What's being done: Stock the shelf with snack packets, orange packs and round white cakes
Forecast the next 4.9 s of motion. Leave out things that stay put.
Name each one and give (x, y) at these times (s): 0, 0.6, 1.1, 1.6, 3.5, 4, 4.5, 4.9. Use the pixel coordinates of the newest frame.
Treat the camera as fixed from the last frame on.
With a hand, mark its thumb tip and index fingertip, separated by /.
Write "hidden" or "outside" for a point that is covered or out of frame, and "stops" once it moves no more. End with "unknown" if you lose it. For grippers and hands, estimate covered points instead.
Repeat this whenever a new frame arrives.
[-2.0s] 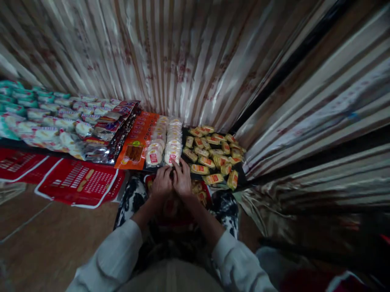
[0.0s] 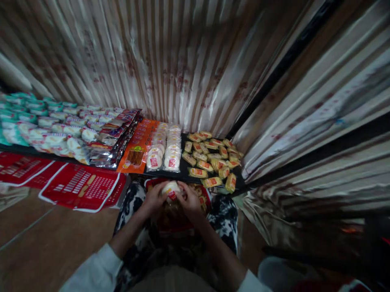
round white wrapped cake: (171, 191) (173, 166) (174, 166) (174, 163) stops
left hand: (166, 193)/(169, 183) (169, 178)/(171, 168) (169, 178)/(172, 171) (156, 169)/(151, 158) (203, 205)/(207, 205) (210, 204)/(214, 204) (185, 203)/(189, 204) (174, 213)/(177, 214)
right hand: (178, 192)/(178, 184) (179, 168)/(179, 167) (176, 170)/(177, 163) (177, 167)/(178, 161) unknown

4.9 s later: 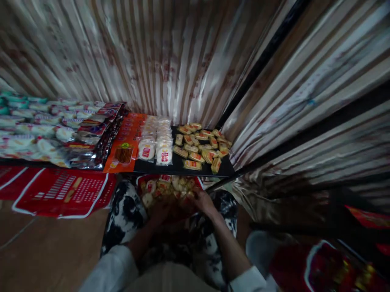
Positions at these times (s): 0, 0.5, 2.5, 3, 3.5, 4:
left hand: (169, 206)/(171, 207) (164, 207)/(167, 199) (186, 214)/(189, 199) (192, 217)/(189, 198) (150, 195)/(149, 191) (154, 196)/(155, 192)
right hand: (190, 194)/(189, 191) (234, 194)/(232, 191) unknown

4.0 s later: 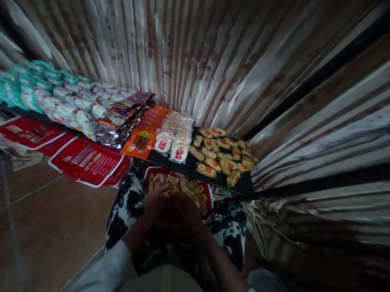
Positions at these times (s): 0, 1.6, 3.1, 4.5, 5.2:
round white wrapped cake: hidden (163, 179) (161, 146) stops
left hand: (159, 189)/(161, 185) (159, 184)/(156, 178) (162, 162)/(166, 153) (160, 182)/(162, 179) (161, 181)/(159, 174)
right hand: (178, 200)/(174, 195) (182, 205)/(182, 189) (168, 152)/(170, 144) (164, 177)/(165, 175) (173, 183)/(171, 178)

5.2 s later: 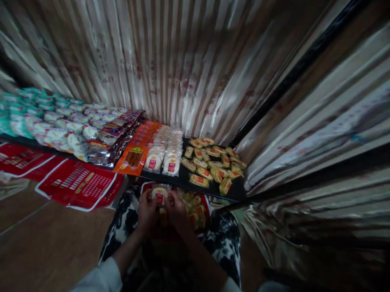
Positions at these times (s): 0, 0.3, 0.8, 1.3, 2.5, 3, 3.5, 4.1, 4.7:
round white wrapped cake: (160, 196) (168, 177) (171, 172) stops
round white wrapped cake: hidden hidden hidden hidden hidden (162, 193) (161, 199) (150, 172) (153, 164)
left hand: (156, 197)/(153, 190) (162, 180)/(159, 172) (167, 180)/(169, 170) (167, 180)/(173, 174) unknown
right hand: (167, 198)/(166, 193) (176, 180)/(175, 175) (177, 175)/(182, 166) (176, 174)/(180, 165) (178, 201)/(177, 192) (177, 198)/(174, 191) (168, 198)/(166, 195) (160, 177)/(161, 166) (156, 175)/(152, 169)

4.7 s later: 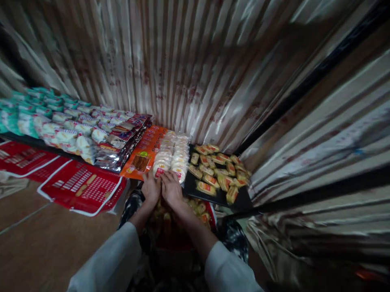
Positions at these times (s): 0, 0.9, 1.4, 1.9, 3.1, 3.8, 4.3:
round white wrapped cake: hidden hidden hidden hidden (177, 219) (172, 198) (178, 182)
left hand: (159, 176)/(152, 168) (172, 205)/(177, 201) (180, 210)/(181, 203) unknown
right hand: (164, 181)/(159, 175) (195, 214)/(192, 209) (192, 217)/(194, 207) (194, 218)/(193, 210) (184, 221)/(184, 212) (178, 201)/(179, 197) (183, 182)/(184, 181)

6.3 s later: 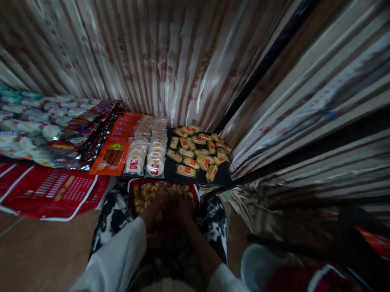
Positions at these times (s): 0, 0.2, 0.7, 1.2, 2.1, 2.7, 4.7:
round white wrapped cake: hidden (163, 189) (158, 196) (149, 194) (139, 159) (140, 159) (135, 164)
right hand: (175, 201)/(175, 193) (175, 201)/(175, 193) (170, 200)/(169, 192) (151, 197)/(150, 189) (157, 177)/(151, 170) (155, 180)/(150, 173) (167, 206)/(166, 197)

